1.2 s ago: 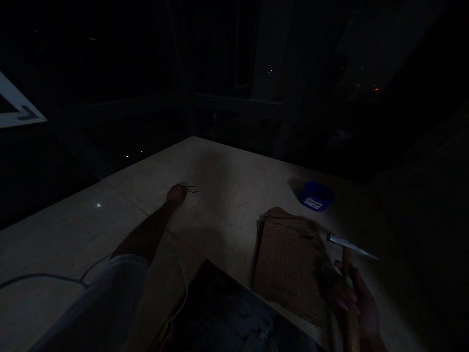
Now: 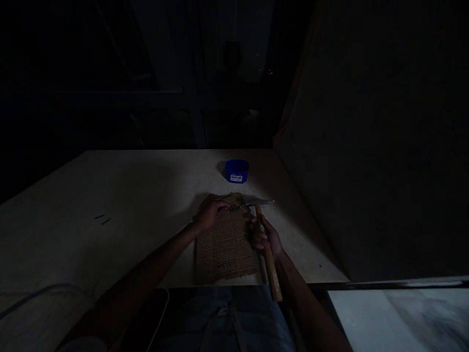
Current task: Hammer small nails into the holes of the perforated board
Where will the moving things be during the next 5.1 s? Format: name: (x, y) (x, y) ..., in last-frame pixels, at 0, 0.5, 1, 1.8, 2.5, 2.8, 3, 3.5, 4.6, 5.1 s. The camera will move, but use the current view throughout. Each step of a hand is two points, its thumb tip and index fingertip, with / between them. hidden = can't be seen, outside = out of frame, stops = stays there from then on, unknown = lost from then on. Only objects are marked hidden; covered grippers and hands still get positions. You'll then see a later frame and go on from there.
wooden-handled hammer: (264, 238) (263, 238) (263, 236) (256, 230) (240, 227) (240, 228) (242, 227) (250, 219) (270, 220) (269, 221)
left hand: (226, 208)/(231, 209) (227, 210)/(232, 209) (227, 211)/(231, 205) (227, 214)/(231, 207) (226, 215)/(229, 205) (227, 215)/(229, 206) (226, 215)/(228, 205) (227, 214)/(229, 205) (149, 207)/(149, 198) (103, 227)/(103, 226)
right hand: (260, 215)/(253, 222) (259, 215)/(253, 222) (258, 216)/(252, 222) (251, 219)/(246, 226) (230, 221)/(231, 228) (232, 220)/(232, 226) (233, 218)/(232, 224) (245, 207)/(242, 215) (267, 209)/(264, 208) (266, 210)/(264, 208)

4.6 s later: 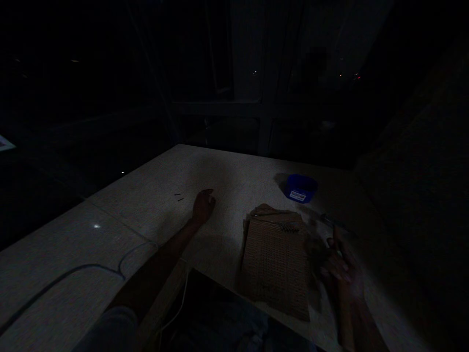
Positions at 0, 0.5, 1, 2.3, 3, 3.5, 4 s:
wooden-handled hammer: (341, 262) (338, 262) (338, 267) (328, 267) (324, 264) (323, 262) (319, 261)
small dark nail: (180, 198) (178, 199) (190, 191) (279, 223) (279, 224) hidden hidden
left hand: (211, 198)/(212, 190) (178, 202)/(177, 201) (189, 193)/(190, 194) (278, 225)/(281, 224) stops
right hand: (337, 246)/(333, 244) (336, 247)/(333, 243) (334, 244)/(332, 243) (324, 237)/(318, 241) (320, 237)/(311, 241) (320, 237)/(309, 241) (320, 238)/(306, 241)

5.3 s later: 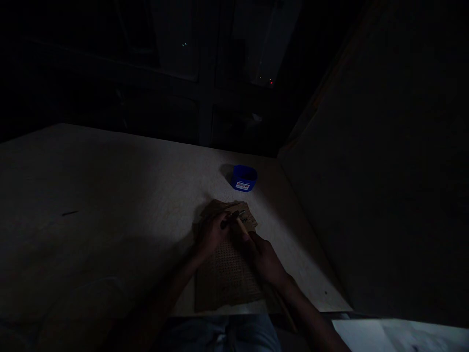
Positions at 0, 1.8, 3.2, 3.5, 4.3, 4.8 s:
wooden-handled hammer: (253, 248) (281, 258) (279, 262) (278, 262) (272, 253) (254, 249)
small dark nail: (69, 212) hidden (232, 220) (229, 220) hidden hidden
right hand: (245, 236)/(238, 240) (278, 240)/(273, 241) (276, 236)/(268, 241) (276, 236)/(267, 241) (265, 236)/(257, 245) (244, 234)/(236, 234)

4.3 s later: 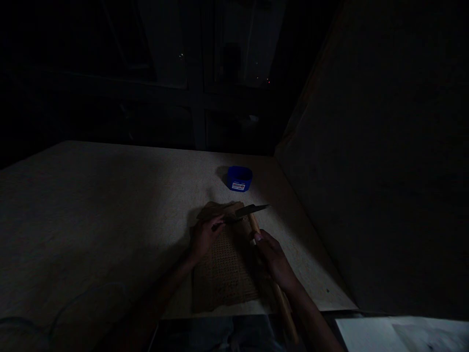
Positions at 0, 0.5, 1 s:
wooden-handled hammer: (264, 250) (247, 248) (254, 248)
right hand: (255, 234)/(250, 243) (236, 233)/(230, 234) (247, 232)/(243, 240)

